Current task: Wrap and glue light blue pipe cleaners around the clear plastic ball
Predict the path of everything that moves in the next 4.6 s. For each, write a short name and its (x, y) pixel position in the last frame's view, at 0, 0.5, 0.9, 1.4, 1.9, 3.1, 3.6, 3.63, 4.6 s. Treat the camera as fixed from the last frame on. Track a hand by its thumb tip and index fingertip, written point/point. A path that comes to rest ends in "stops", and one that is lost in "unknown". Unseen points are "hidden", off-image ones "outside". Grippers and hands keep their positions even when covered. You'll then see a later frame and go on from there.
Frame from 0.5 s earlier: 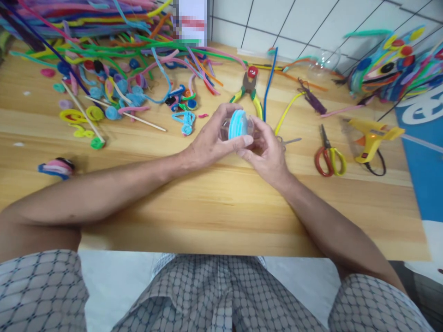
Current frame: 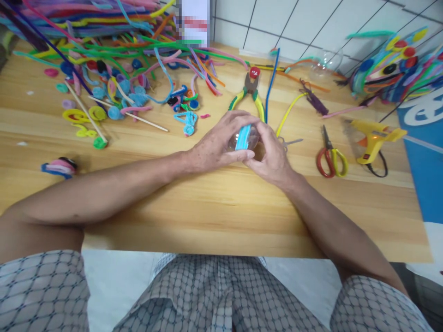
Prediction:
left hand: (254, 162)/(259, 122) (253, 167)/(257, 127) (248, 145)/(250, 114) (247, 150)/(253, 120) (247, 156)/(256, 120) (251, 147)/(248, 117) (249, 155)/(250, 114) (249, 156)/(249, 114) (249, 146)/(241, 112)
right hand: (235, 161)/(245, 120) (236, 162)/(244, 123) (237, 156)/(242, 123) (247, 152)/(246, 123) (243, 156)/(243, 125) (244, 154)/(245, 123) stops

